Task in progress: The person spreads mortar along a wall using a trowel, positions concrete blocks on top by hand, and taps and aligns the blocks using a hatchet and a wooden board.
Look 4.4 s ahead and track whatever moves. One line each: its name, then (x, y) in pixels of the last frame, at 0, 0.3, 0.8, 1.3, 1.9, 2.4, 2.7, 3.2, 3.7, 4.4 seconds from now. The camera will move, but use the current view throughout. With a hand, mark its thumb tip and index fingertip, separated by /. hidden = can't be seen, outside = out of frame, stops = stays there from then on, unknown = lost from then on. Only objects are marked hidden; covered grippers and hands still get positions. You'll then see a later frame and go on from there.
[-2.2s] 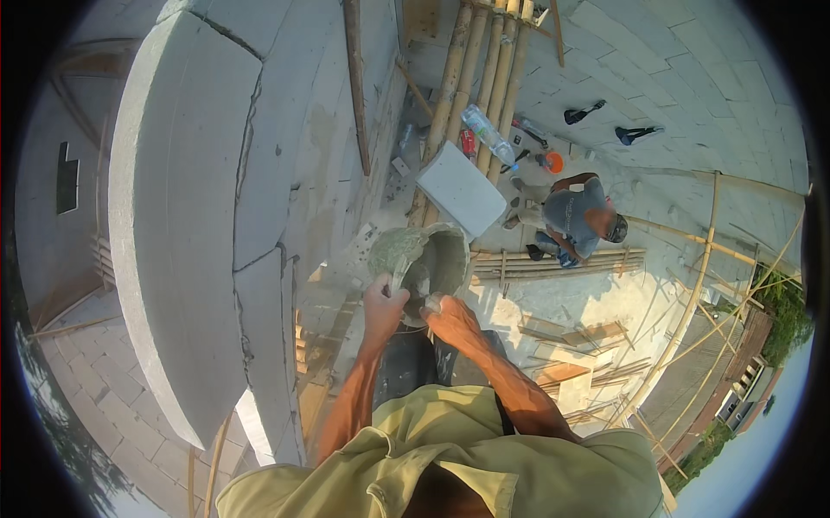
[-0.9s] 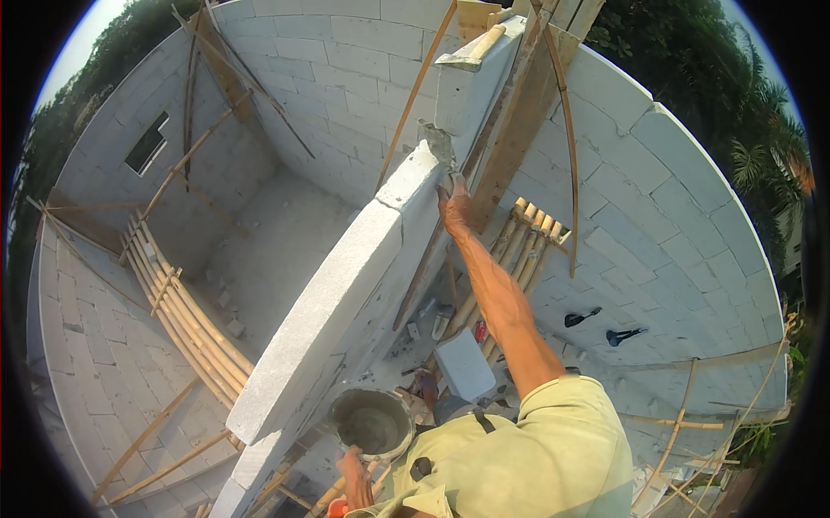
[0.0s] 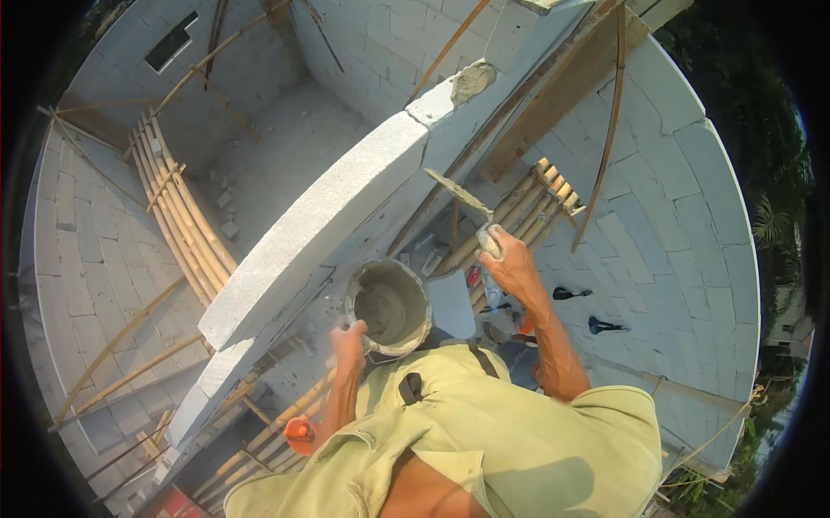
mortar bucket: (388, 307) (417, 292) (386, 299) (360, 322) (386, 308) (385, 305) (358, 322) (340, 345) (337, 345) (356, 340)
trowel with wooden handle: (477, 211) (431, 307) (438, 284) (404, 149) (423, 298) (399, 337) (380, 256) (342, 218) (417, 188) (379, 345)
left hand: (362, 321)/(358, 320) (396, 301)/(392, 303) (359, 311)/(358, 304) (334, 341)/(331, 334) (352, 317)/(348, 319) (349, 320)/(345, 315) (326, 339)/(326, 332) (311, 359)/(306, 353) (311, 361)/(307, 352) (328, 343)/(323, 344)
right hand: (482, 247)/(488, 227) (430, 325)/(438, 320) (454, 307)/(441, 314) (426, 161)/(404, 163) (455, 320)/(450, 309) (416, 361)/(414, 360) (392, 282)/(385, 284) (362, 224)/(345, 236) (406, 224)/(422, 205) (385, 372)/(392, 361)

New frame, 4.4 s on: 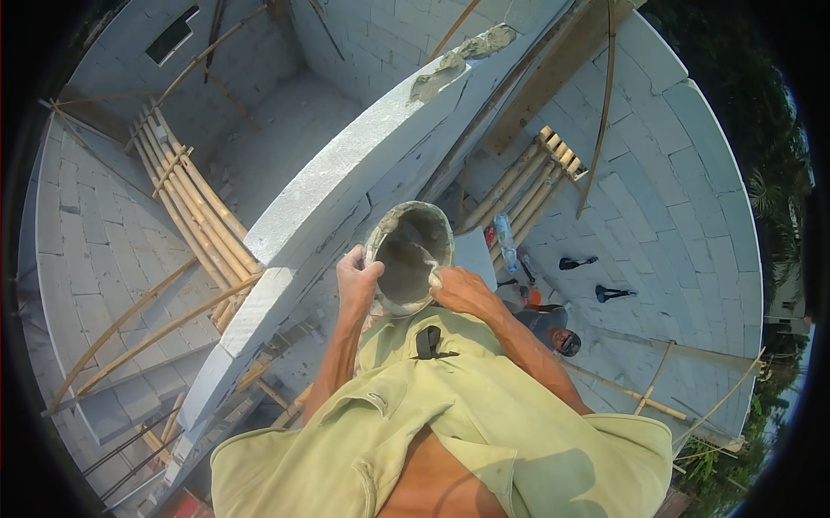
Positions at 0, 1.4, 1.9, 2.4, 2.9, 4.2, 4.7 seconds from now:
mortar bucket: (409, 256) (366, 295) (371, 292) (371, 297) (384, 284) (434, 229) (397, 266)
trowel with wooden handle: (429, 263) (455, 121) (434, 134) (460, 94) (405, 172) (499, 174) (547, 24)
left hand: (379, 263)/(374, 264) (340, 314)/(336, 311) (344, 310)/(343, 308) (344, 313)/(342, 312) (356, 299)/(354, 295) (403, 245)/(401, 241) (373, 287)/(369, 284)
right hand: (439, 289)/(442, 282) (454, 155)/(461, 136) (457, 164)/(453, 140) (467, 125)/(469, 117) (427, 209)/(426, 186) (517, 193)/(513, 196) (564, 30)/(561, 31)

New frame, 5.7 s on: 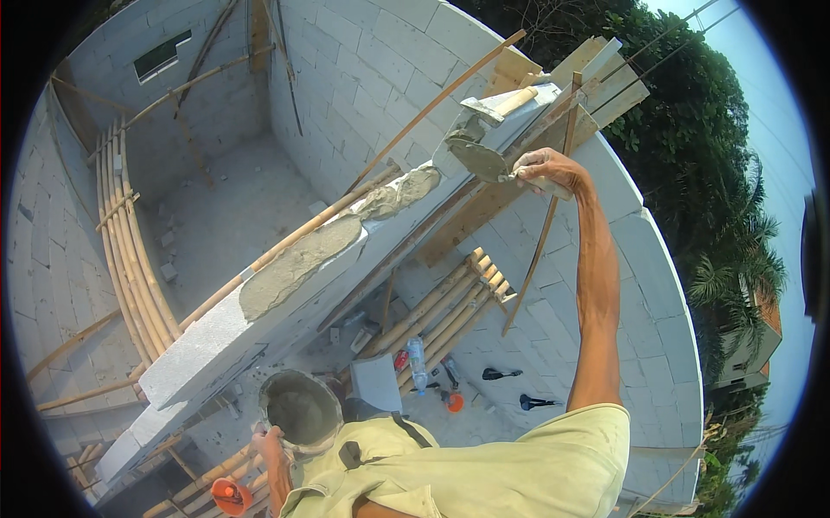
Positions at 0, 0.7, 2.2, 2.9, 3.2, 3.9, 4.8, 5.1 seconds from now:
mortar bucket: (301, 411) (299, 400) (287, 411) (293, 416) (298, 405) (305, 408) (327, 407) (334, 407)
trowel with wooden handle: (503, 172) (490, 243) (485, 180) (532, 165) (447, 329) (315, 419) stops
left hand: (277, 427)/(273, 426) (280, 416)/(278, 414) (264, 430)/(260, 423) (271, 434)/(264, 426) (274, 422)/(271, 414) (272, 404)/(269, 398) (305, 413)/(303, 407) (313, 399)/(314, 394)
right hand: (522, 171)/(519, 173) (517, 242)/(513, 243) (506, 184)/(505, 190) (549, 171)/(544, 178) (470, 323)/(467, 326) (362, 468)/(371, 459) (332, 515)/(341, 511) (337, 513)/(346, 507)

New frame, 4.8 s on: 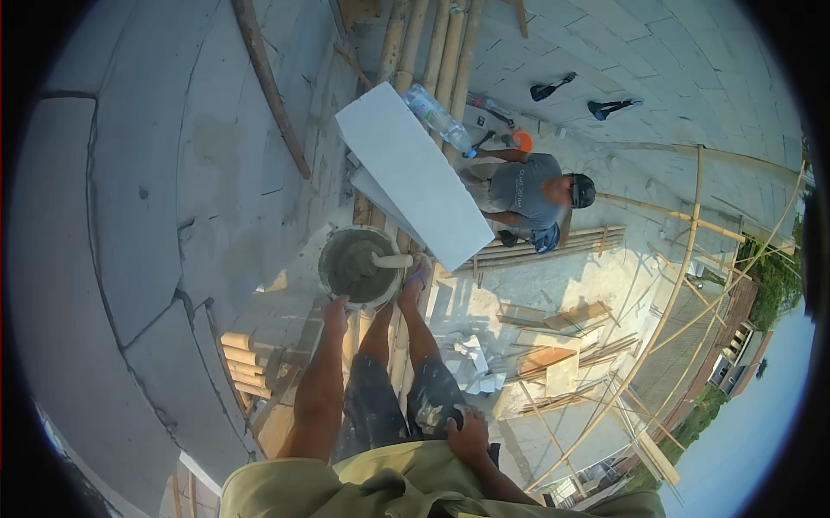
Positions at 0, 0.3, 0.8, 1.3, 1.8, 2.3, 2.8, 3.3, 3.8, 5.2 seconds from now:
mortar bucket: (359, 267) (371, 258) (385, 251) (358, 249) stops
trowel with wooden handle: (379, 262) (379, 262) (379, 262) (379, 262) (379, 262) (379, 262) hidden hidden hidden (401, 253)
long white concrete block: (414, 176) (414, 176) (418, 179) (411, 184) (404, 207) (456, 238) (446, 255) (391, 277) (367, 285) (305, 395)
left hand: (346, 293)/(341, 285) (344, 266)/(342, 259) (365, 243)/(351, 229) (401, 206)/(392, 210) (375, 211)/(380, 213) (409, 266)/(429, 264) (419, 215)/(396, 239) (401, 253)/(358, 244) (384, 301)/(339, 271) (344, 455)/(314, 448)
right hand: (450, 419)/(458, 404) (456, 409)/(463, 391) (482, 242)/(471, 245) (462, 250)/(457, 247) (440, 289)/(446, 280) (498, 346)/(533, 315) (447, 357)/(493, 329) (389, 376)/(424, 357) (425, 351)/(420, 334) (391, 261)/(394, 257)

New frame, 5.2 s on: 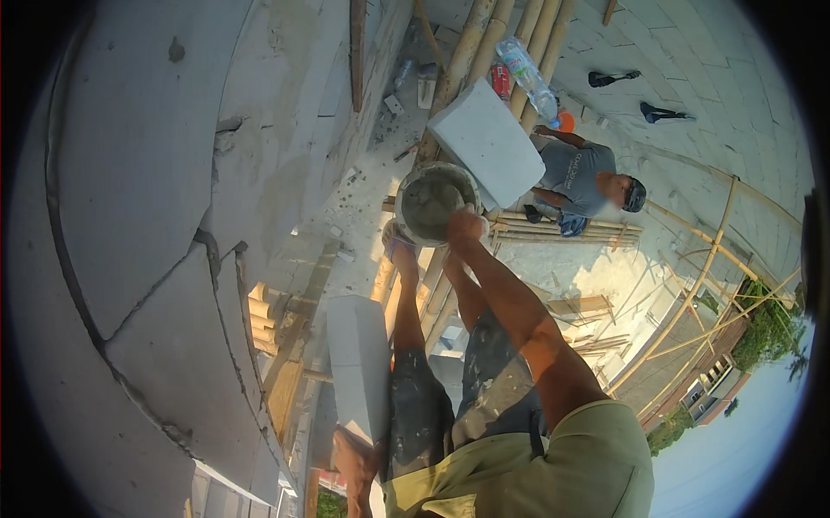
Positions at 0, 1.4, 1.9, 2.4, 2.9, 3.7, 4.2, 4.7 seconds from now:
trowel with wooden handle: (456, 211) (42, 351) (442, 257) (436, 241) stops
long white concrete block: (359, 376) (344, 349) (351, 347) (402, 341) outside hidden hidden hidden
left hand: (382, 438)/(346, 428) (376, 408)/(340, 395) (366, 405)/(334, 393) (384, 417)/(340, 394) unknown

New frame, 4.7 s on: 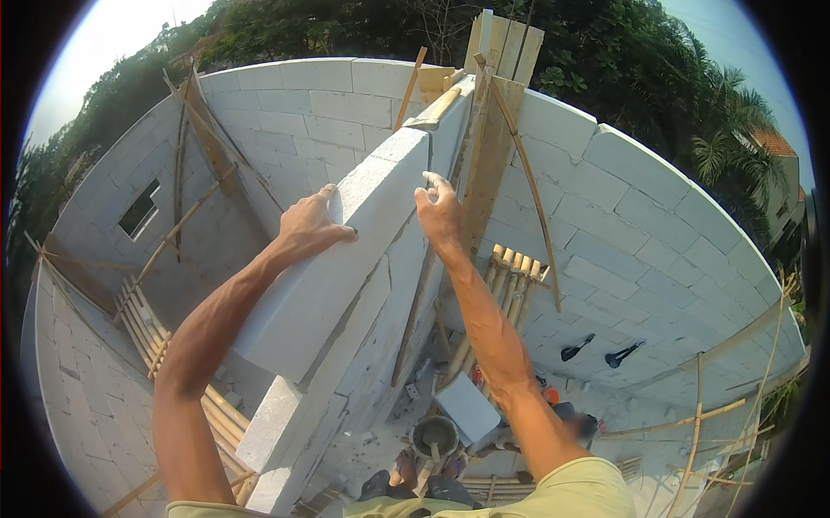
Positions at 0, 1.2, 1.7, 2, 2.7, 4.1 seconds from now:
long white concrete block: (341, 249) (339, 261) (322, 273) (331, 267) (329, 270) (335, 273)
hatchet with wooden handle: (434, 109) (482, 101) (545, 425) (539, 486) (525, 490) (409, 128)
left hand: (355, 236)/(335, 187) (363, 230)/(342, 191) (234, 323)/(245, 279) (329, 371)/(277, 331) (324, 364)/(282, 343) (319, 368)/(286, 346)
right hand: (427, 188)/(432, 174) (478, 111)/(489, 105) (541, 392)/(543, 401) (527, 458)/(529, 471) (516, 467)/(521, 479) (428, 160)/(418, 123)

